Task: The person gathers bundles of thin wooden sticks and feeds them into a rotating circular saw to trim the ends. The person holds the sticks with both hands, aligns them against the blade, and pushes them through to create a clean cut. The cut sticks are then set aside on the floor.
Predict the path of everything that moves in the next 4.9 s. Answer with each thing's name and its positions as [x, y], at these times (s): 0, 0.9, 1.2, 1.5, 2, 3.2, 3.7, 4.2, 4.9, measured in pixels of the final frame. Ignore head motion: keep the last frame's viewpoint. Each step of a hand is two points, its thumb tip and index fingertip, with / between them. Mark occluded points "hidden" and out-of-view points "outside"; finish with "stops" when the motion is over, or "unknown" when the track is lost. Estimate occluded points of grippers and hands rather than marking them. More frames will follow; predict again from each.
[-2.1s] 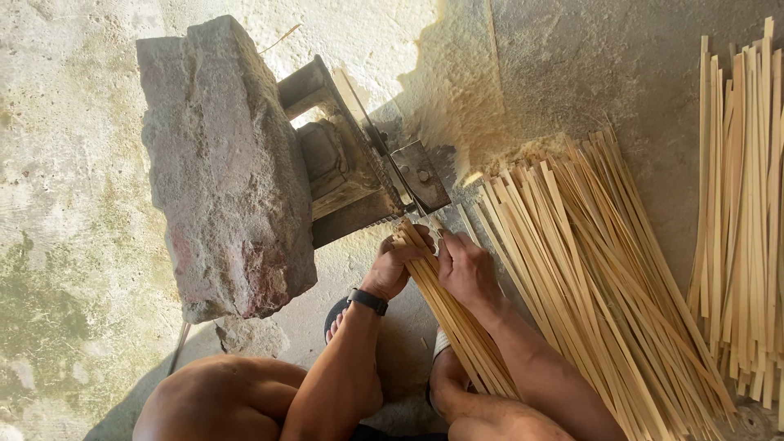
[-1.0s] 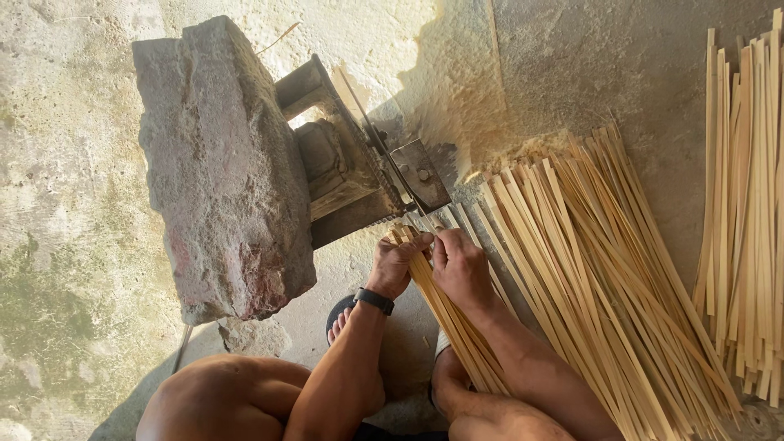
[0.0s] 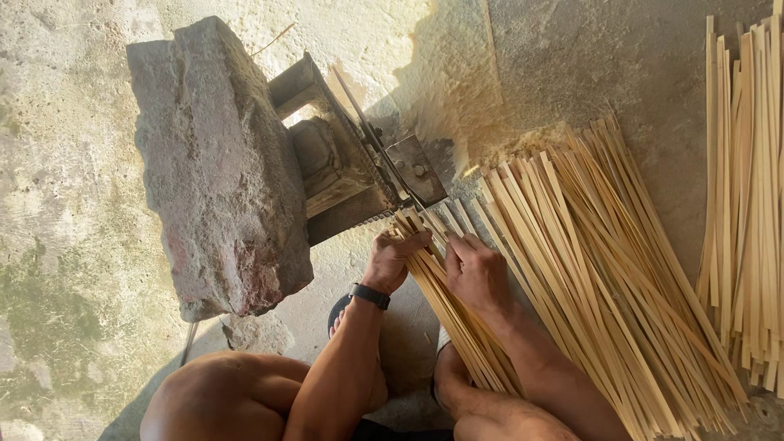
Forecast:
right hand: [449, 247]/[450, 234] [443, 243]/[443, 236] [434, 235]/[435, 234] [450, 276]/[453, 262] [431, 230]/[434, 218] [454, 266]/[454, 255] [439, 238]/[441, 227] [452, 263]/[453, 253] [439, 241]/[441, 229]

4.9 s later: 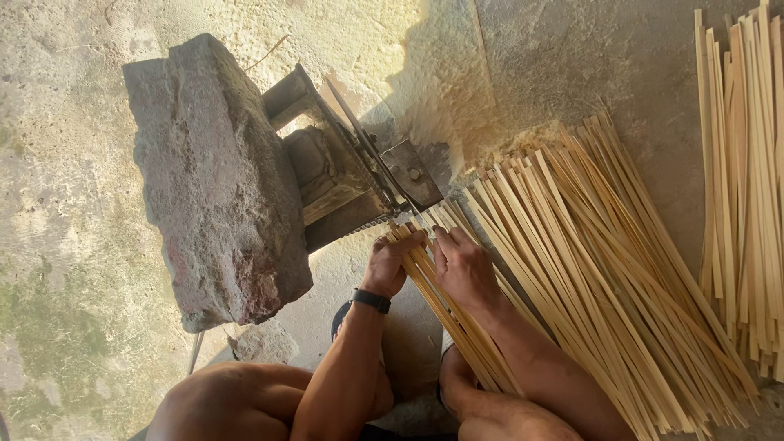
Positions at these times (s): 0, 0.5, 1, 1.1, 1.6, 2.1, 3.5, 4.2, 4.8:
right hand: [435, 243]/[437, 231] [441, 247]/[441, 233] [453, 277]/[462, 262] [450, 265]/[450, 255] [461, 264]/[467, 247] [464, 271]/[463, 264] [432, 236]/[433, 223] [431, 238]/[429, 222] [456, 266]/[455, 246]

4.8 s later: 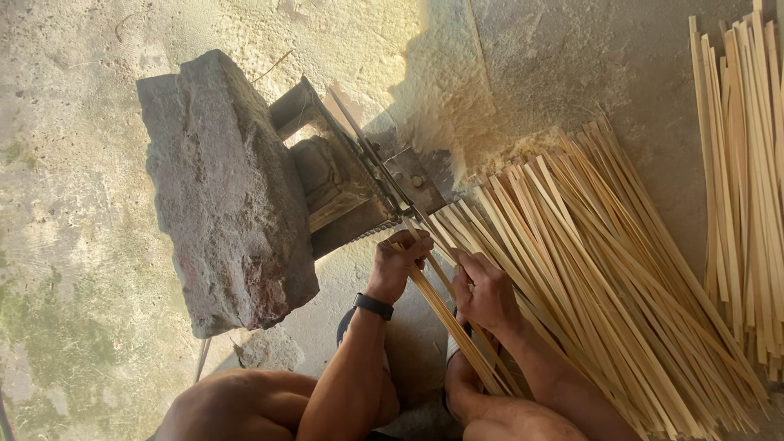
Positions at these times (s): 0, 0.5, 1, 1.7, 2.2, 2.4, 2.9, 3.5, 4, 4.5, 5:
bundle of thin wooden sticks: [454, 318] [450, 315] [459, 318] [473, 319] [469, 312] [471, 316] [468, 315] [465, 317] [476, 314] [474, 318] [480, 322]
left hand: [429, 240]/[429, 241] [423, 241]/[425, 236] [422, 239]/[416, 223] [437, 252]/[440, 245] [424, 244]/[428, 239] [423, 242]/[427, 239] [427, 251]/[434, 237] [429, 241]/[433, 235] [431, 245]/[431, 235] stops
right hand: [459, 267]/[457, 248] [431, 235]/[431, 233] [454, 260]/[454, 245] [458, 282]/[458, 271] [430, 239]/[434, 225] [445, 250]/[447, 236] [441, 249]/[442, 232] [451, 269]/[452, 260] [460, 255]/[460, 246] [450, 256]/[452, 241] [467, 270]/[468, 251]

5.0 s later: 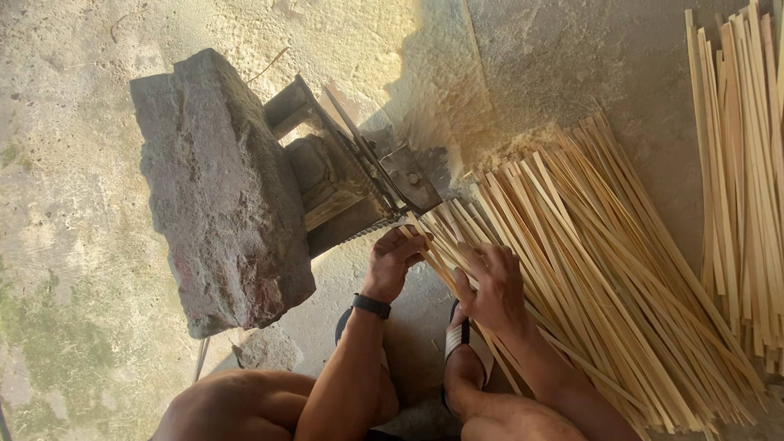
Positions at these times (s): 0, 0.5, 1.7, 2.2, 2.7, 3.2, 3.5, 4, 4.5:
bundle of thin wooden sticks: [475, 318] [469, 301] hidden hidden hidden hidden hidden hidden hidden
left hand: [417, 240]/[420, 234] [420, 240]/[424, 230] [413, 241]/[418, 232] [438, 268]/[443, 256] [515, 299]/[515, 292] [582, 273]/[577, 267] [602, 269]/[598, 264] [568, 281]/[562, 278] [618, 285]/[610, 280]
right hand: [461, 267]/[462, 248] [427, 236]/[429, 223] [514, 343]/[538, 288] [568, 336]/[614, 316] outside outside outside outside [775, 212]/outside

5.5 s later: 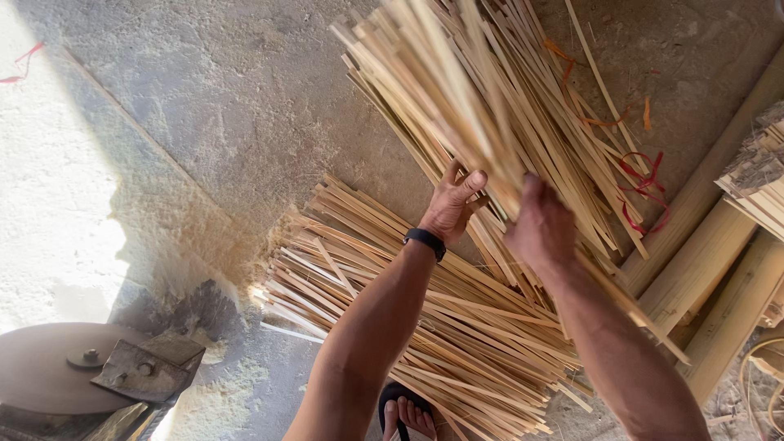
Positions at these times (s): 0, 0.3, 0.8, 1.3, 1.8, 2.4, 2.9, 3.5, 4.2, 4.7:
thick bundle of thin wooden sticks: [484, 165] [448, 203] [440, 207] [413, 228] [308, 246] outside outside outside outside outside
left hand: [482, 180]/[463, 163] [450, 189]/[453, 185] [436, 192]/[445, 186] [412, 200]/[420, 192] [267, 221]/[285, 186] outside outside outside outside outside
right hand: [516, 215]/[529, 185] [457, 270]/[471, 218] [473, 219]/[466, 205] [462, 211]/[452, 200] [455, 223]/[460, 188] outside outside outside outside outside

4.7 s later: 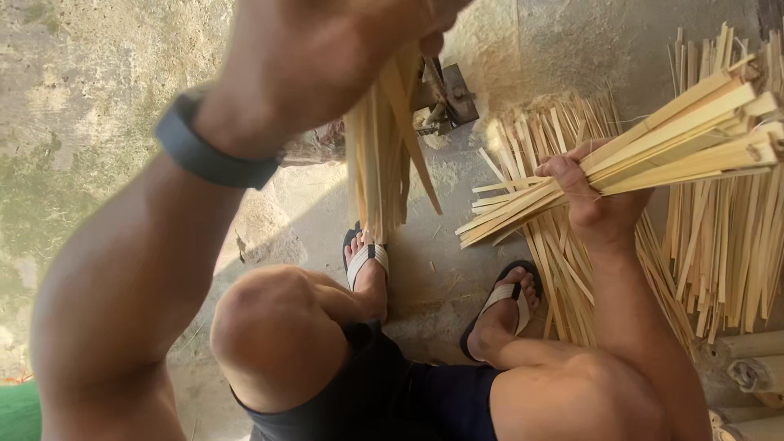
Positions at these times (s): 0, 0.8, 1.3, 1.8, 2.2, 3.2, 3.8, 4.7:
thick bundle of thin wooden sticks: [380, 123] [246, 245] [275, 268] [308, 218] stops
smaller bundle of thin wooden sticks: [619, 165] [615, 244] [574, 234] [531, 224] [492, 215] [469, 211] [471, 202] [473, 196]
single thin wooden stick: hidden hidden hidden hidden hidden [486, 162] [538, 188] hidden
left hand: [441, 49]/[426, 43] [247, 159]/[234, 163] [298, 214]/[291, 206] [297, 228]/[312, 209] [486, 195]/[477, 178] [454, 148]/[456, 151] [453, 146]/[455, 144] [455, 142]/[455, 139]
right hand: [562, 155]/[572, 152] [681, 248]/[669, 252] unknown

